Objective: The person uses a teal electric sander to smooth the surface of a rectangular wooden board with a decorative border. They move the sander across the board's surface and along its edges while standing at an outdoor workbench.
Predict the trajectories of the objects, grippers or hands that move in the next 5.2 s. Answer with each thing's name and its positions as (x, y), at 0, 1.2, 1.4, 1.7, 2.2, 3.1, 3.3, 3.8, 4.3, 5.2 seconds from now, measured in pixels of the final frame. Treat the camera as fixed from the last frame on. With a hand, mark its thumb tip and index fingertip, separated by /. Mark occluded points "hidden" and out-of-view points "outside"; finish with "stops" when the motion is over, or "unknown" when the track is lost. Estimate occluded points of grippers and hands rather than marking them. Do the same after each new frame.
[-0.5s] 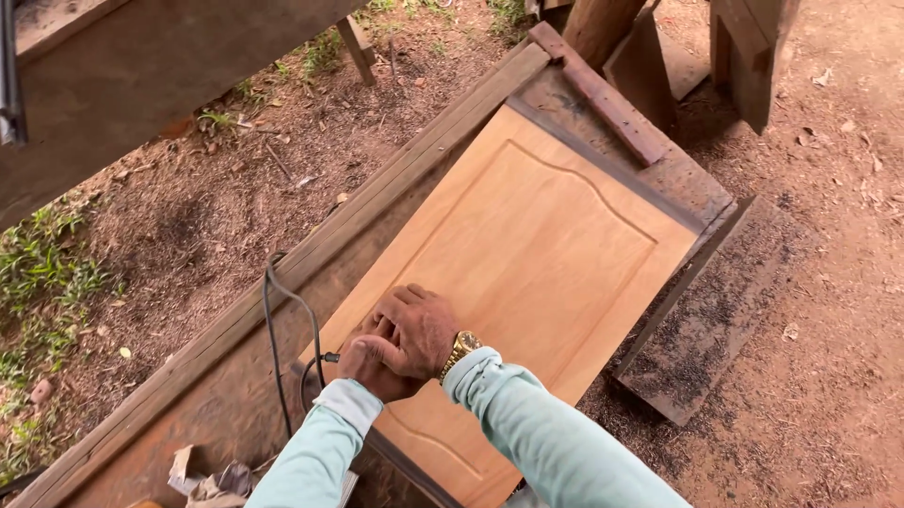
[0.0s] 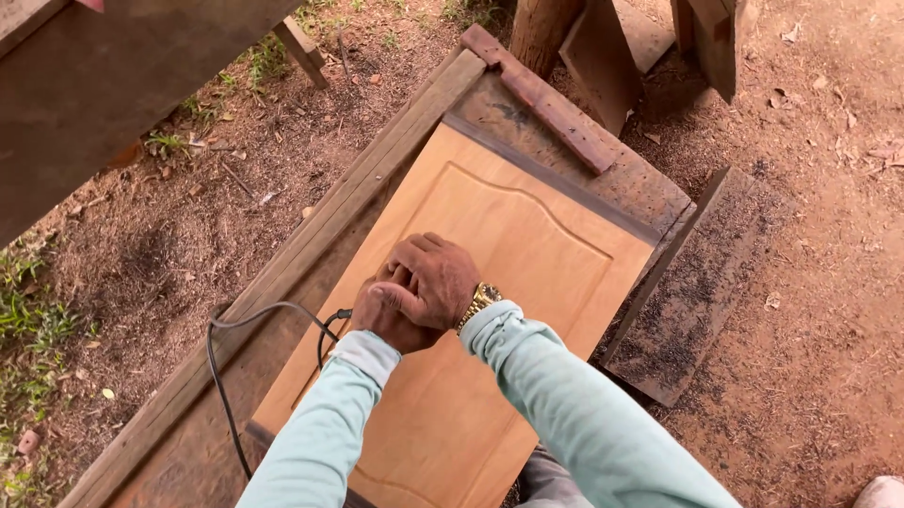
corded electric sander: (400, 308) (472, 177) (447, 213) (411, 273) (328, 391) outside outside (369, 411) (439, 299) (499, 189)
left hand: (441, 310)/(436, 266) (514, 188)/(503, 148) (490, 217)/(481, 181) (458, 268)/(448, 232) (382, 367)/(366, 332) outside/(290, 503) outside/(319, 474) (424, 401)/(409, 358) (477, 295)/(467, 259) (541, 192)/(533, 148)
right hand: (375, 293)/(400, 271) (458, 142)/(477, 136) (431, 181)/(452, 172) (390, 248)/(411, 232) (287, 381)/(317, 348) outside outside (341, 410)/(366, 379) (420, 277)/(437, 262) (492, 147)/(507, 144)

